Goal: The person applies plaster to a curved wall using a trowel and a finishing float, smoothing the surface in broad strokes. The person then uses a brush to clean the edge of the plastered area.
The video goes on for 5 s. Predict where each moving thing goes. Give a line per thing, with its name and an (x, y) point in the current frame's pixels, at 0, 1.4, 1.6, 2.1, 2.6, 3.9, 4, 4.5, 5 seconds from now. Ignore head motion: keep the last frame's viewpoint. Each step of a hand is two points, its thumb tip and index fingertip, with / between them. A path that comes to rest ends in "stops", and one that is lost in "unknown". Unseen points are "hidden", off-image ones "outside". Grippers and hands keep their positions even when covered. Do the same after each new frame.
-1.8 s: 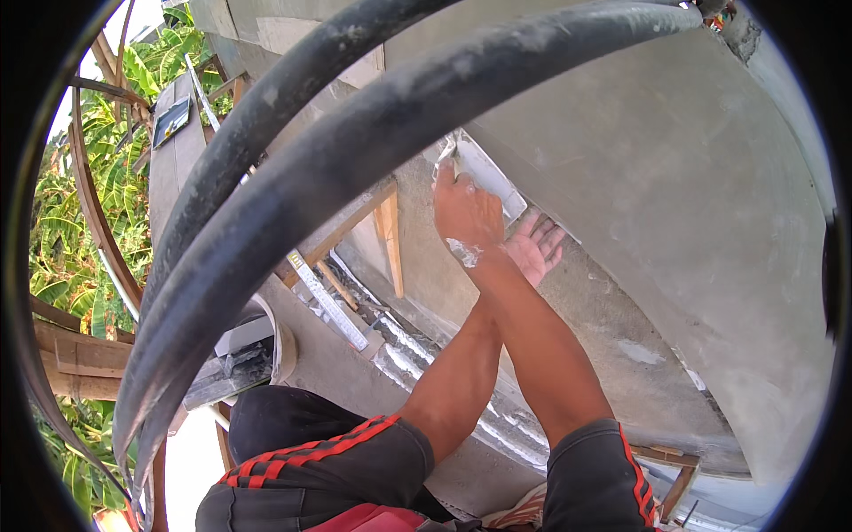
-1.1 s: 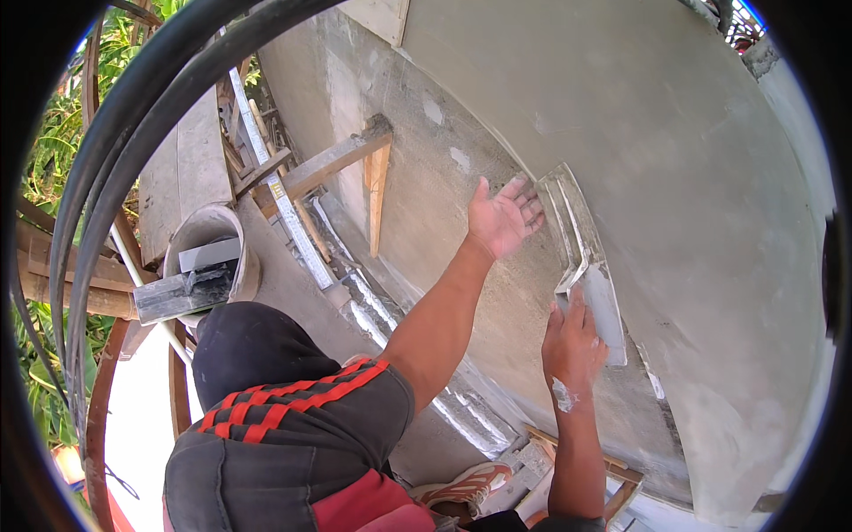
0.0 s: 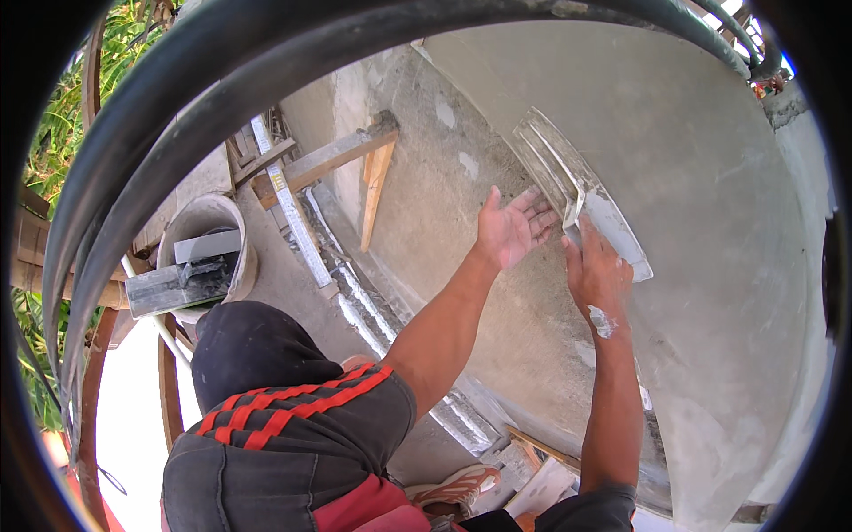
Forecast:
metal finishing trowel: (580, 197) (540, 157) (576, 224) (617, 290) (647, 234) (630, 327) (626, 319) (602, 322) (612, 349)
left hand: (495, 187)/(544, 190) (495, 186)/(542, 186) (496, 185)/(539, 188) (492, 186)/(534, 188) (495, 185)/(538, 189) (488, 185)/(526, 184) (488, 183)/(526, 183) (490, 179)/(526, 181) (483, 176)/(520, 173)
right hand: (569, 245)/(585, 218) (520, 202)/(535, 179) (555, 273)/(573, 249) (594, 343)/(615, 323) (616, 282)/(642, 262) (610, 380)/(632, 368) (608, 372)/(629, 359) (568, 361)/(580, 359) (587, 376)/(597, 382)

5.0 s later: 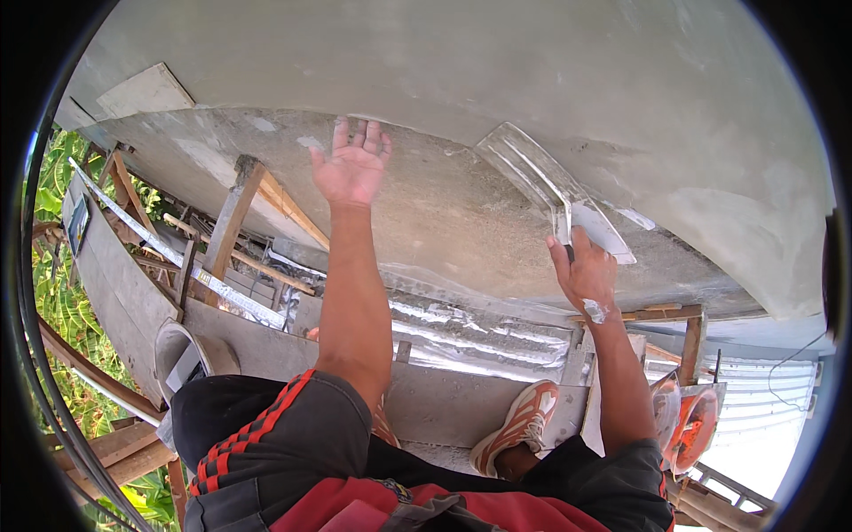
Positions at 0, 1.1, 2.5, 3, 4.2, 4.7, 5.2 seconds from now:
metal finishing trowel: (559, 193) (618, 223) (630, 196) (698, 234) (651, 200) (707, 235) (661, 206)
left hand: (311, 145)/(344, 113) (303, 147)/(334, 117) (309, 143)/(346, 116) (307, 143)/(346, 114) (293, 141)/(323, 109) stops
right hand: (551, 239)/(572, 237) (608, 264)/(621, 264) (636, 244)/(653, 255) (698, 275)/(709, 289) (655, 231)/(675, 237) (702, 265)/(714, 273) (662, 238)/(681, 240)

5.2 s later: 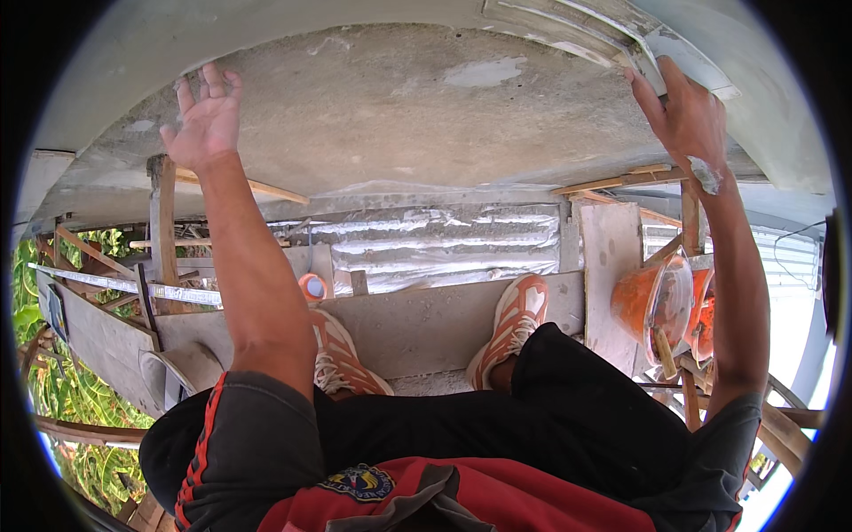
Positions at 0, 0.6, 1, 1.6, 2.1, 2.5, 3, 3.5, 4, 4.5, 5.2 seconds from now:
metal finishing trowel: (619, 37) (669, 66) (672, 61) (655, 54) (700, 78) (611, 36) (672, 65) (625, 37) (666, 64) (662, 64) (603, 30)
right hand: (631, 76)/(658, 80) (679, 103)/(698, 113) (683, 104)/(702, 109) (665, 91)/(690, 105) (702, 116)/(720, 127) (629, 78)/(660, 87) (679, 102)/(701, 115) (640, 76)/(670, 86) (677, 100)/(700, 115) (679, 106)/(701, 121) (627, 73)/(659, 87)

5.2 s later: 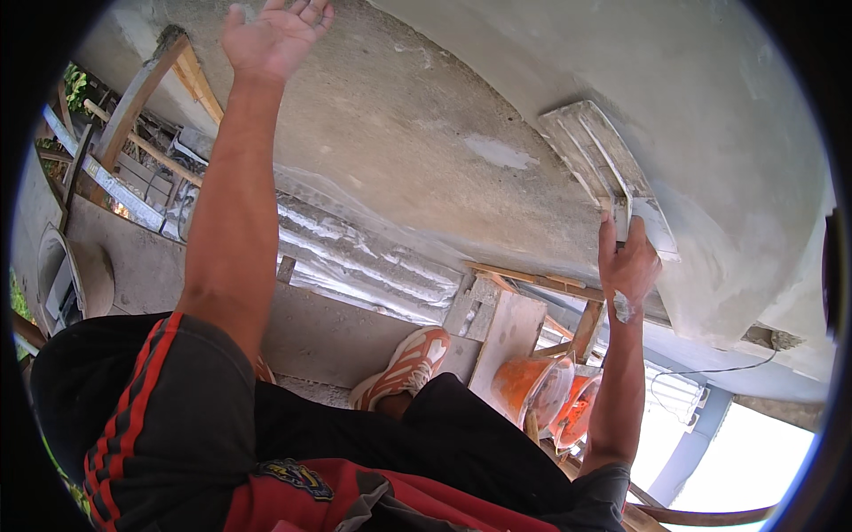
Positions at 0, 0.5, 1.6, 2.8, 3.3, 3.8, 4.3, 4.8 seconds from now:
metal finishing trowel: (612, 178) (609, 177) (629, 157) (621, 178) (643, 228) (624, 192) (648, 235) (649, 231)
right hand: (609, 216)/(626, 235) (612, 212)/(628, 230) (622, 188)/(640, 214) (615, 216)/(630, 231) (635, 256)/(646, 271) (619, 224)/(633, 240) (639, 261)/(650, 274) (639, 260)/(649, 274)

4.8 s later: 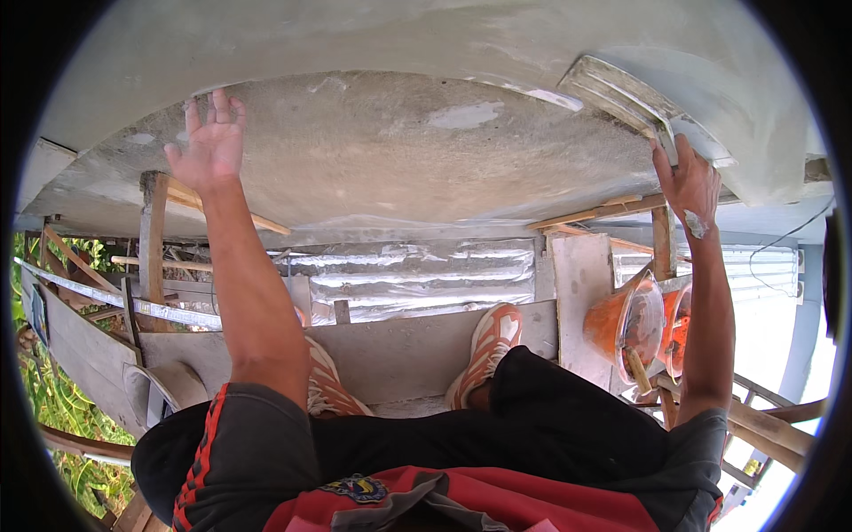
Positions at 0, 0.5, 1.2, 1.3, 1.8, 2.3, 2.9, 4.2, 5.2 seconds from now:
metal finishing trowel: (650, 109) (600, 87) (663, 95) (662, 96) (630, 89) (598, 77) (567, 78) outside (275, 14)
left hand: (162, 145)/(189, 99) (164, 145)/(192, 99) (168, 141)/(199, 97) (169, 139)/(199, 97) (170, 140)/(199, 96) (168, 140)/(200, 95) (165, 142)/(198, 89) (178, 134)/(219, 74) (175, 141)/(224, 81)
right hand: (657, 145)/(676, 155) (613, 131)/(639, 141) (661, 125)/(681, 143) (660, 127)/(680, 146) (646, 137)/(669, 151) (627, 120)/(653, 136) (596, 120)/(617, 114) (434, 6)/outside (301, 44)/(333, 1)

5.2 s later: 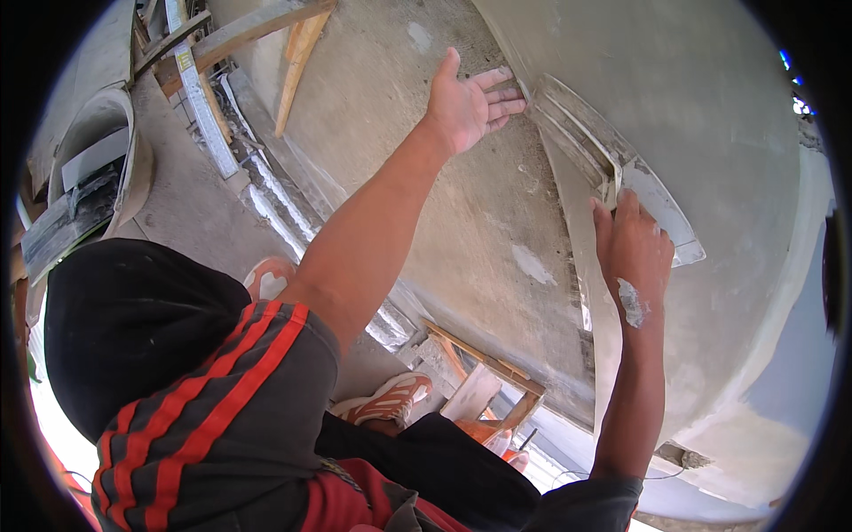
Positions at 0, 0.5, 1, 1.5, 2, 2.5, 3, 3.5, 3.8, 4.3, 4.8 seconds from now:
metal finishing trowel: (615, 170) (624, 174) (637, 66) outside outside outside outside (552, 43) (579, 138) (588, 272) (561, 407)
right hand: (602, 205)/(627, 211) (608, 213)/(631, 215) (616, 98)/(648, 121) (554, 25)/(592, 47) (535, 20)/(569, 29) outside outside (499, 54)/(516, 67) (534, 161)/(556, 162) (550, 302)/(577, 291) (539, 434)/(557, 425)

